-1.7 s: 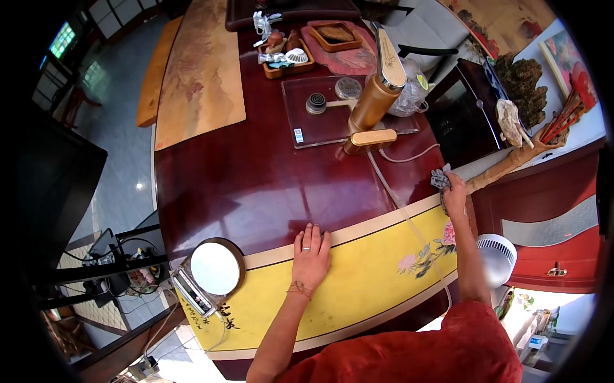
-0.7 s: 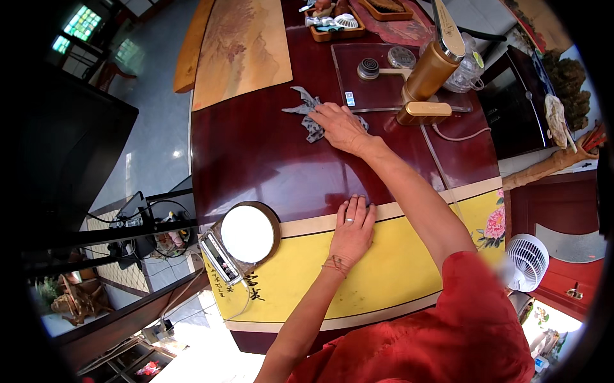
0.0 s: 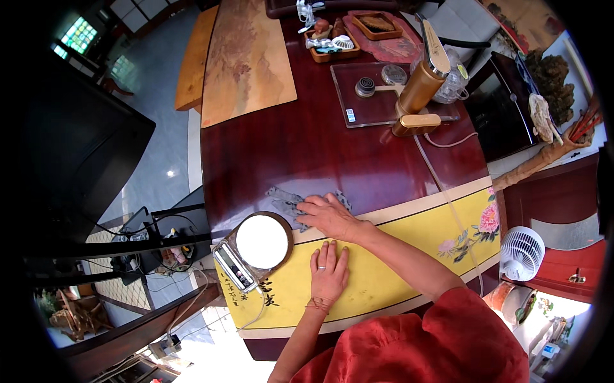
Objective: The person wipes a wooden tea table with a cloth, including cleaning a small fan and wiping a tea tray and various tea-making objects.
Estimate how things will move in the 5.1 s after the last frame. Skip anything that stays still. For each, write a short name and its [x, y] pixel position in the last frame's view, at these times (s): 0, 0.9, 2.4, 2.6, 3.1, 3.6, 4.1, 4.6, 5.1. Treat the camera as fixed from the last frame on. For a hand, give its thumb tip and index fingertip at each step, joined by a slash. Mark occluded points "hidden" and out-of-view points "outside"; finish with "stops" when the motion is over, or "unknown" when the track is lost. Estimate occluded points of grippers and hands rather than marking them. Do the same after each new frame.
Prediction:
gray patterned cloth: [296, 205] [432, 216] [461, 278] [487, 272] [474, 267] [487, 274] [397, 314] [432, 308] [448, 288]
translucent water hose: [454, 211] [454, 211] [454, 211] [454, 211] [454, 211] [454, 211] [405, 253] [420, 274] [405, 271]
left hand: [344, 267]/[344, 249] [343, 258]/[343, 242] [341, 308]/[345, 291] [340, 318]/[344, 304] [309, 369]/[306, 359] outside/[296, 377] [257, 380]/[255, 373] [384, 327]/[400, 317] [393, 321]/[407, 312]
right hand: [315, 219]/[302, 216] [423, 235]/[423, 225] [459, 289]/[462, 282] [481, 285]/[487, 276] [472, 282]/[474, 276] [480, 279]/[488, 272] [388, 328]/[392, 324] [443, 306]/[445, 299] [458, 283]/[461, 280]

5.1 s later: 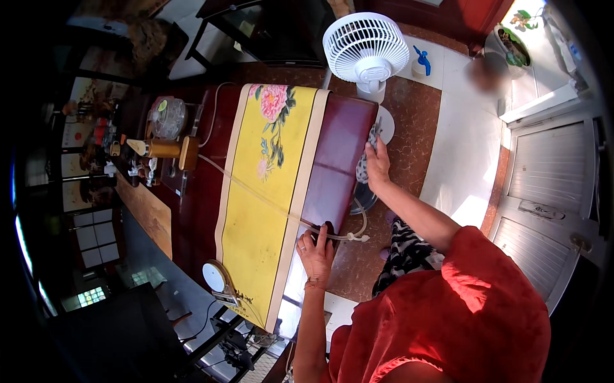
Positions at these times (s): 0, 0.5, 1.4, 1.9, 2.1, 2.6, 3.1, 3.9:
gray patterned cloth: [367, 156] [363, 170] [361, 185] [347, 227] [351, 218] [318, 300] [308, 323] [290, 326]
translucent water hose: [278, 210] [282, 185] [289, 148] stops
left hand: [329, 242]/[325, 226] [333, 205]/[333, 195] [288, 241]/[287, 226] [284, 296]/[275, 286] [285, 294]/[275, 283] [285, 290]/[275, 280] [278, 318]/[278, 307] [297, 354]/[295, 349]
right hand: [367, 143]/[373, 134] [363, 154]/[368, 147] [366, 165]/[373, 158] [353, 205]/[357, 197] [356, 202]/[358, 193] [321, 288]/[326, 279] [315, 312]/[314, 309] [299, 335]/[291, 332]

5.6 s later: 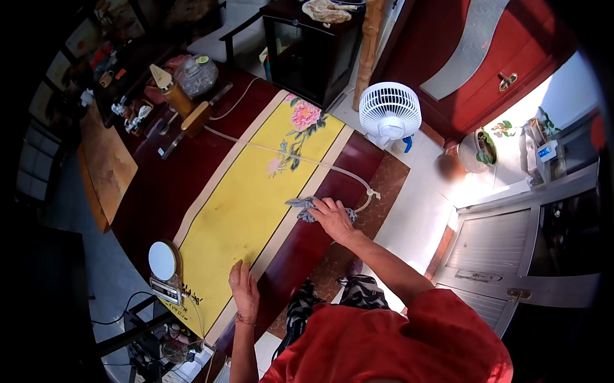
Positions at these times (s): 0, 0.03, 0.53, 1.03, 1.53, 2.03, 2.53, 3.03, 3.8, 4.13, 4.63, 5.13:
gray patterned cloth: [309, 209] [308, 209] [428, 180] [402, 100] [374, 90] [372, 94] [367, 101] [350, 98] [357, 103] [367, 101] [361, 110] [360, 110]
small white fan: [390, 113] [390, 113] [390, 113] [386, 112] [379, 109] [381, 111] [379, 109] [377, 102] [380, 105] [386, 109] [380, 106] [382, 113]
left hand: [250, 276]/[246, 263] [252, 273]/[247, 260] [316, 218]/[306, 205] [397, 112]/[379, 97] [385, 107]/[367, 96] [384, 109]/[366, 102] [383, 107]/[370, 111] [383, 100]/[374, 103] [386, 100]/[376, 104] [391, 108]/[380, 109] [384, 102]/[375, 106] [392, 113]/[392, 124]
right hand: [318, 224]/[309, 216] [317, 227]/[308, 219] [429, 186]/[426, 173] [412, 114]/[405, 100] [389, 97]/[381, 92] [389, 98]/[382, 96] [375, 95]/[369, 97] [356, 91]/[349, 93] [361, 98]/[356, 101] [373, 94]/[371, 98] [360, 101]/[358, 105] [357, 105]/[356, 110]

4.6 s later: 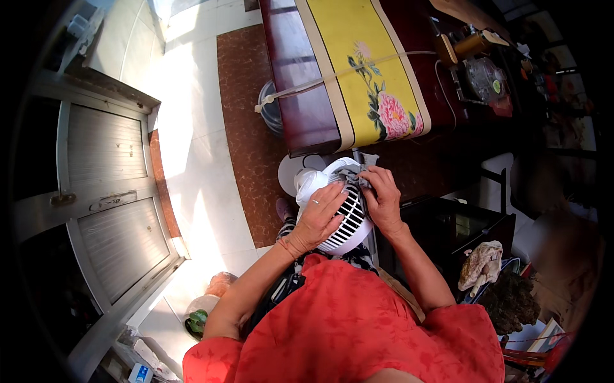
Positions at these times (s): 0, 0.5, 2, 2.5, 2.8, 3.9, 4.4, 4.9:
gray patterned cloth: [353, 175] [353, 180] [323, 187] [330, 213] [309, 195] [334, 172] [341, 171] [343, 184]
small white fan: [340, 208] [331, 210] [327, 216] [352, 215] [350, 211] [344, 215] [346, 213] [356, 218]
left hand: [340, 217]/[346, 191] [319, 215]/[308, 201] [309, 223]/[288, 243] [340, 228]/[317, 242] [340, 222]/[315, 239] [328, 215]/[305, 218] [335, 212]/[311, 218] [344, 224]/[322, 233]
right hand: [364, 187]/[361, 174] [361, 185]/[356, 174] [342, 186]/[332, 185] [338, 201]/[329, 208] [305, 197]/[297, 196] [321, 171]/[315, 169] [333, 171]/[323, 169] [337, 184]/[325, 178]

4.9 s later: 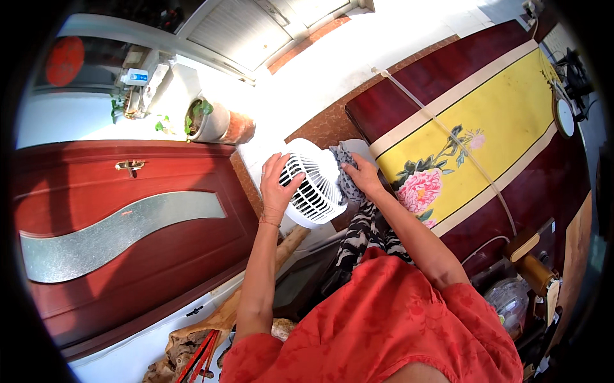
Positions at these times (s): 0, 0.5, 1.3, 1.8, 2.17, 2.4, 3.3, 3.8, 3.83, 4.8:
gray patterned cloth: [345, 173] [321, 155] [273, 127] [292, 133] [319, 139] [322, 151] [319, 144] [337, 169] [342, 163] [325, 144]
small white fan: [310, 184] [290, 169] [287, 169] [284, 166] [286, 160] [282, 165] [286, 162] stops
left hand: [301, 174]/[287, 155] [278, 153]/[271, 142] [272, 150]/[272, 141] [268, 158]/[268, 148] [264, 150]/[266, 141] [254, 155]/[258, 146] [252, 155]/[255, 145] [254, 149]/[256, 140] [255, 149]/[257, 140] [259, 155]/[260, 146]
right hand: [342, 166]/[346, 156] [323, 157]/[324, 144] [279, 131]/[277, 123] [289, 130]/[289, 128] [318, 133]/[318, 128] [324, 155]/[325, 146] [322, 152]/[324, 144] [339, 163]/[344, 160] [343, 157]/[347, 155] [325, 146]/[326, 141]

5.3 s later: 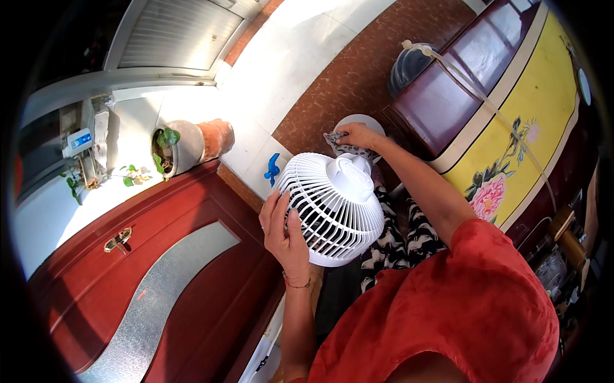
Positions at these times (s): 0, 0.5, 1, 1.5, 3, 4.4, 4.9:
gray patterned cloth: [342, 146] [364, 211] [373, 198] [293, 182] [283, 200] [378, 207] [362, 210]
left hand: [289, 211]/[284, 194] [277, 202]/[273, 188] [284, 197]/[281, 185] [283, 195]/[283, 184] [285, 188]/[280, 178] [274, 191]/[266, 180] [283, 203]/[267, 186]
right hand: [337, 145]/[336, 140] [358, 209]/[358, 197] [373, 202]/[370, 190] [305, 188]/[293, 179] [314, 208]/[291, 206] [393, 194]/[382, 187] [365, 197]/[364, 195]

